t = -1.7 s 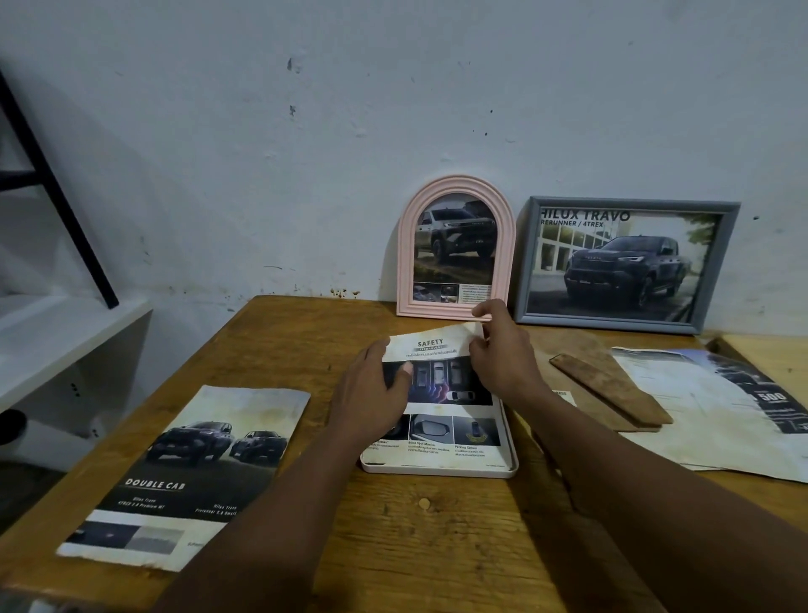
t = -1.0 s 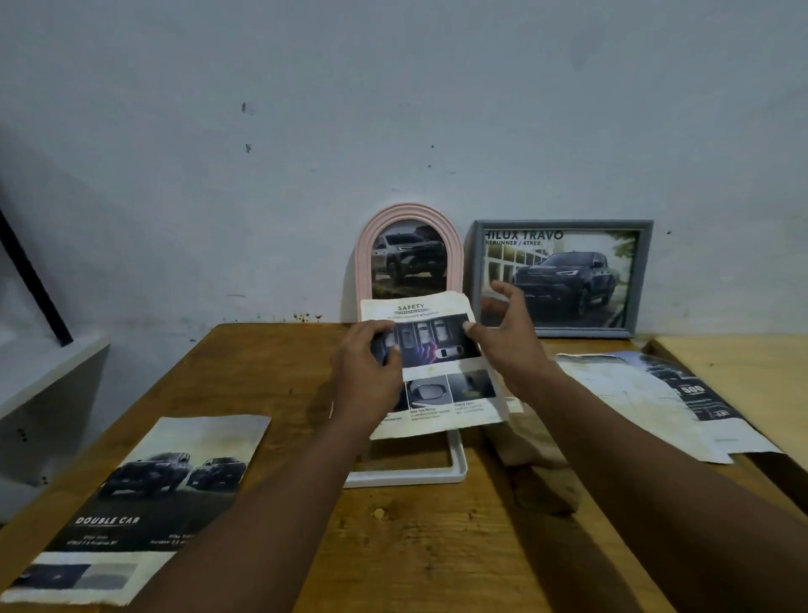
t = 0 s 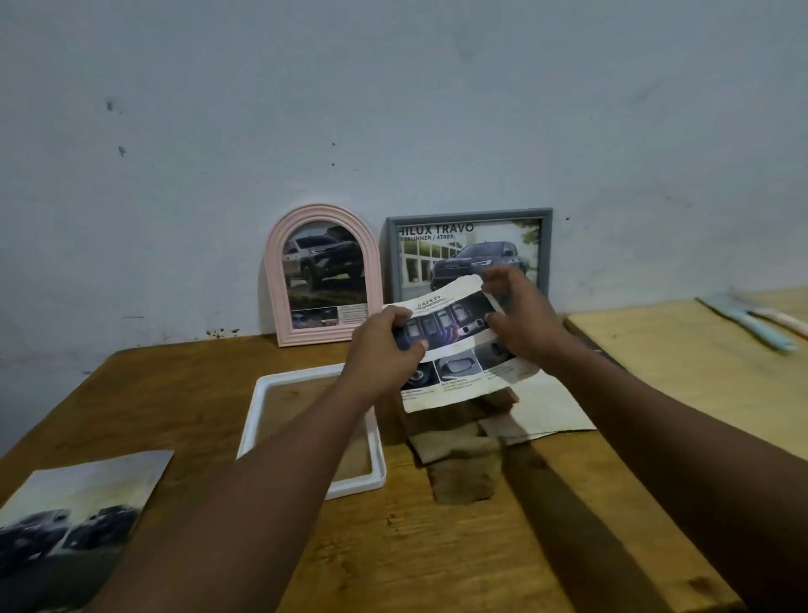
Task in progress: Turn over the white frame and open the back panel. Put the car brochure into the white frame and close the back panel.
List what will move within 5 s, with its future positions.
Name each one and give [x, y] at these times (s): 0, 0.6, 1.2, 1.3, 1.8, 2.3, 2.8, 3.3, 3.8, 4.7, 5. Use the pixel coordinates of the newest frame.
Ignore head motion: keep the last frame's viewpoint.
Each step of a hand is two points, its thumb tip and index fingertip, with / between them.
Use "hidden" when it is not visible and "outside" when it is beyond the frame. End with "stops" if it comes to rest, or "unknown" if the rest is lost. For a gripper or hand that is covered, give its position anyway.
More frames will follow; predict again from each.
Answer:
white Safety brochure page: [457, 344] [565, 385] [555, 388] [545, 382] stops
Double Cab car brochure: [69, 531] [69, 531] [69, 531] [69, 531] [69, 531] [58, 558] [74, 525] [280, 409] [307, 432] [338, 438] [346, 438]
brown back panel with stand: [448, 411] [448, 411] [448, 411] [448, 411] [448, 411] [448, 411] [448, 411] [448, 411] [448, 411] [413, 384] [417, 375]
left hand: [423, 340]/[410, 309] [546, 392]/[534, 360] [523, 382]/[511, 356] [506, 374]/[495, 346] [242, 391]/[232, 363] [59, 503]/[41, 464] [69, 483]/[50, 445] [255, 398]/[248, 364] [272, 420]/[272, 402] [348, 394]/[347, 369] [357, 392]/[353, 366]
right hand: [488, 316]/[487, 271] [589, 361]/[567, 344] [545, 372]/[539, 348] [523, 361]/[517, 333] [260, 388]/[257, 365] [85, 524]/[122, 445] [118, 478]/[101, 417] [313, 369]/[310, 316] [338, 404]/[333, 375] [429, 382]/[442, 356] [434, 364]/[433, 356]

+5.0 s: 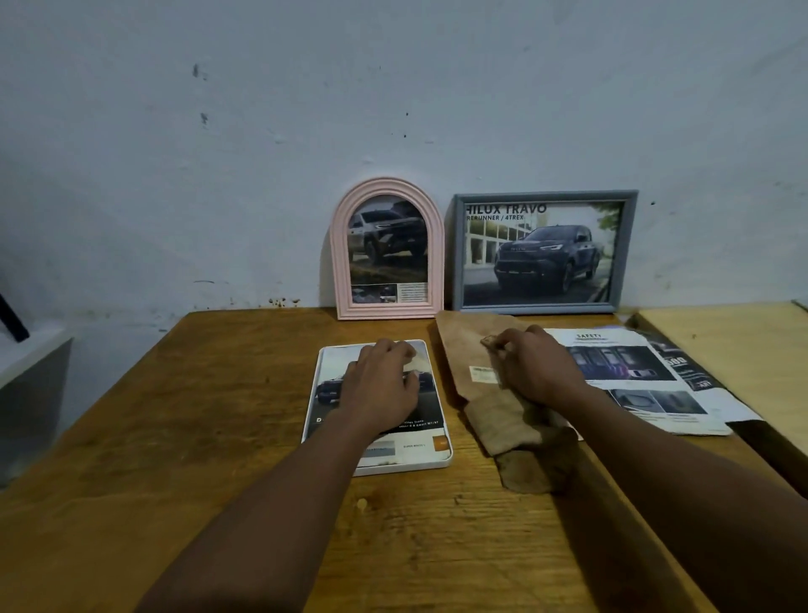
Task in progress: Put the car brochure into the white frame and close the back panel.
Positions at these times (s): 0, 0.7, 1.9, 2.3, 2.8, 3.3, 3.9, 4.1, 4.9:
Double Cab car brochure: [407, 415] [338, 432] hidden hidden hidden hidden hidden hidden hidden
white picture frame: [379, 407] [379, 407] [379, 407] [379, 407] [379, 407] [379, 407] [379, 407] [379, 407] [396, 366]
brown back panel with stand: [490, 358] [384, 377] [363, 409] [359, 408] [357, 407] [360, 408] [364, 407] [366, 406] [386, 364]
left hand: [417, 370]/[414, 344] [308, 335]/[293, 303] [329, 389]/[322, 351] [335, 386]/[328, 347] [318, 383]/[317, 354] [327, 386]/[322, 347] [341, 376]/[332, 349] [348, 377]/[336, 355] [380, 317]/[382, 328]
right hand: [498, 349]/[495, 340] [392, 353]/[387, 341] [389, 388]/[401, 382] [385, 385]/[400, 373] [379, 385]/[397, 372] [391, 375]/[398, 365] [392, 368]/[402, 360] [392, 367]/[409, 357] [446, 259]/[436, 258]

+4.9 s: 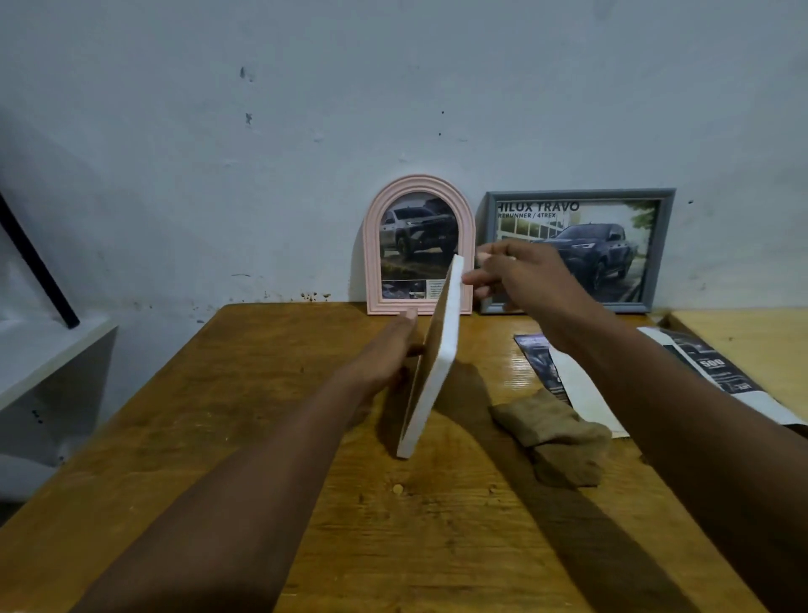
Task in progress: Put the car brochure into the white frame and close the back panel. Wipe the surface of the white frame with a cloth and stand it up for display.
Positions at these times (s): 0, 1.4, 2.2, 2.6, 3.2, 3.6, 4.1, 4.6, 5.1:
Double Cab car brochure: hidden [426, 391] [410, 392] [407, 408] [411, 413] [412, 405] [410, 403] [401, 410] [410, 414]
white picture frame: [436, 356] [415, 394] [410, 395] [409, 400] [414, 401] stops
brown cloth: [555, 436] [551, 446] [468, 350] [367, 349] [380, 352] [411, 345] [406, 356] [401, 368] [396, 386]
left hand: [416, 310]/[415, 322] [415, 378]/[392, 342] [378, 362]/[356, 328] [356, 355]/[338, 313] [376, 360]/[356, 317] [381, 362]/[357, 329] [381, 358]/[359, 333] [363, 340]/[360, 343] [372, 350]/[359, 338]
right hand: [485, 253]/[473, 253] [496, 403]/[496, 368] [459, 337]/[459, 322] [381, 338]/[369, 324] [381, 372]/[372, 349] [420, 367]/[413, 337] [428, 372]/[428, 341] [414, 378]/[406, 344] [425, 400]/[396, 364]

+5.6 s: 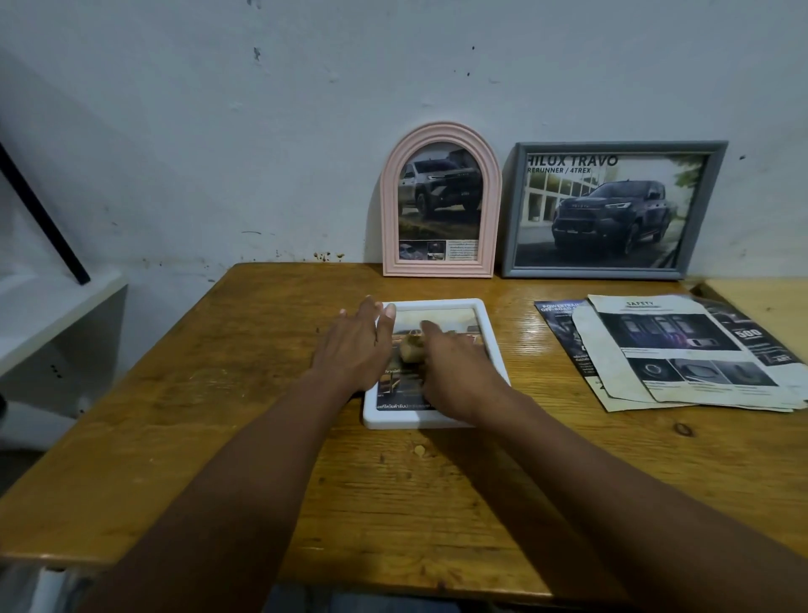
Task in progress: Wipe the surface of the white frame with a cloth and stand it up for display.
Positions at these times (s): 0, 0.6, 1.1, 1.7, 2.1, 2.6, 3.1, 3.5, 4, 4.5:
Double Cab car brochure: [423, 354] [426, 356] [433, 354] [431, 357] [438, 359] [447, 365] [446, 364] [448, 362] [443, 338] [437, 364]
brown cloth: [413, 349] [449, 372] [400, 389] [477, 385] [532, 301] [472, 317] [489, 391] [426, 398] [460, 449] hidden
left hand: [390, 310]/[376, 303] [389, 307]/[376, 304] [387, 305]/[378, 312] [391, 309]/[378, 306] [407, 307]/[392, 300] [430, 339]/[415, 318] [431, 330]/[412, 318] [421, 323]/[407, 308] [507, 396]/[470, 335] [387, 403]/[383, 366]
right hand: [424, 376]/[419, 330] [466, 400]/[456, 355] [413, 422]/[388, 391] [502, 404]/[470, 391] [526, 281]/[524, 288] [482, 341]/[470, 334] [495, 413]/[478, 400] [411, 456]/[409, 414] [492, 332]/[487, 323] [475, 356]/[472, 341]

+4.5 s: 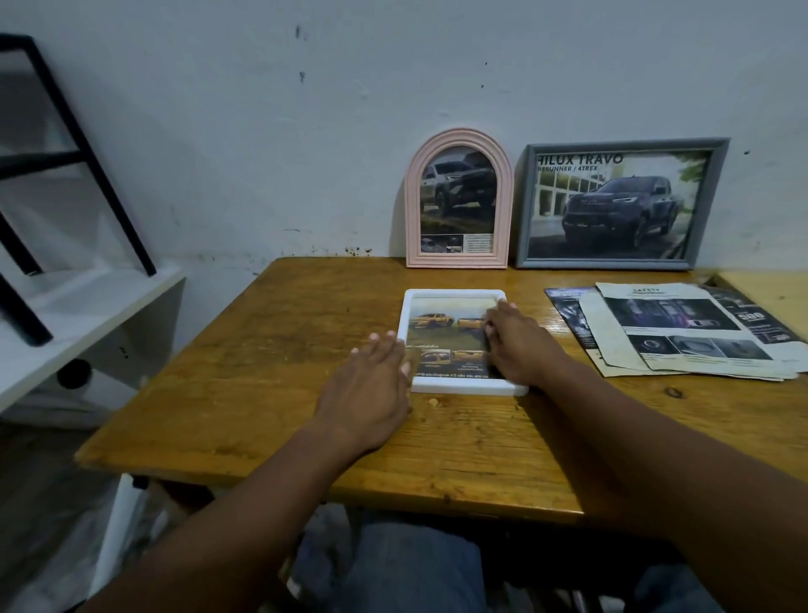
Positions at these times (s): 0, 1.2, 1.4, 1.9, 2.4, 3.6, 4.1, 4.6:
Double Cab car brochure: [452, 339] [455, 344] [452, 344] [453, 351] [459, 351] [457, 341] [389, 232] [338, 216]
white picture frame: [457, 340] [455, 345] [452, 345] [456, 346] [461, 348] [457, 341] [389, 232] [338, 216]
brown cloth: hidden [409, 299] [418, 282] [484, 282] [454, 294] [546, 355] stops
left hand: [406, 363]/[404, 336] [428, 329]/[406, 296] [437, 316]/[418, 280] [479, 289]/[478, 264] [436, 313]/[420, 278] [429, 310]/[418, 293] [369, 233]/[347, 202] [326, 227]/[293, 197]
right hand: [485, 330]/[484, 319] [478, 346]/[474, 319] [474, 349]/[471, 321] [488, 326]/[490, 300] [471, 304]/[466, 295] [471, 314]/[490, 295] [426, 247]/[432, 202] [372, 242]/[375, 201]

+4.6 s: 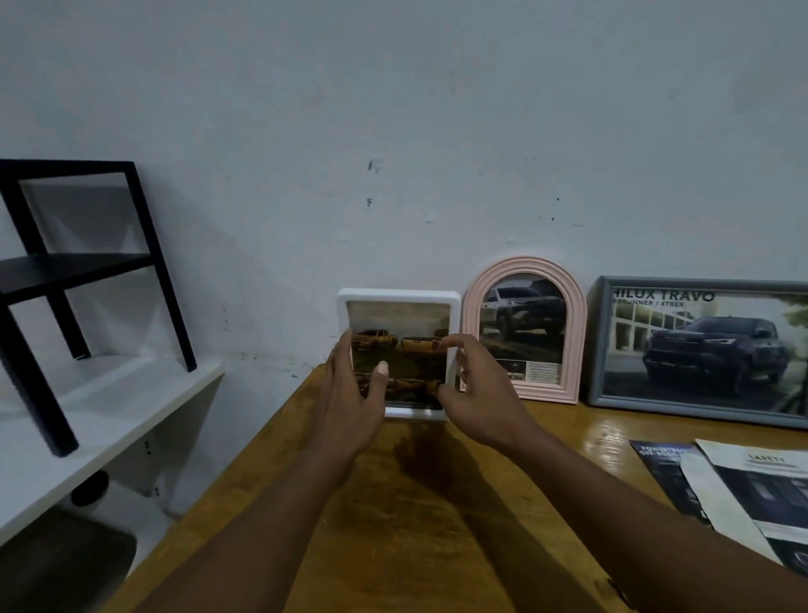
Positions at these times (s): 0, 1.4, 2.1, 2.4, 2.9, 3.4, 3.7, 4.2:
Double Cab car brochure: [399, 354] [406, 323] [412, 333] stops
white picture frame: [399, 354] [406, 323] [412, 333] stops
brown cloth: outside outside outside outside [736, 598] outside outside outside
left hand: [384, 363]/[351, 327] [391, 318]/[372, 304] [538, 462]/[506, 405] [568, 492]/[536, 431] [607, 482]/[570, 419] outside/[758, 438] outside/[795, 488] [749, 497]/[722, 413]
right hand: [435, 385]/[440, 338] [426, 348]/[432, 318] [590, 490]/[575, 460] [650, 590]/[612, 541] [755, 573]/[715, 544] outside outside outside

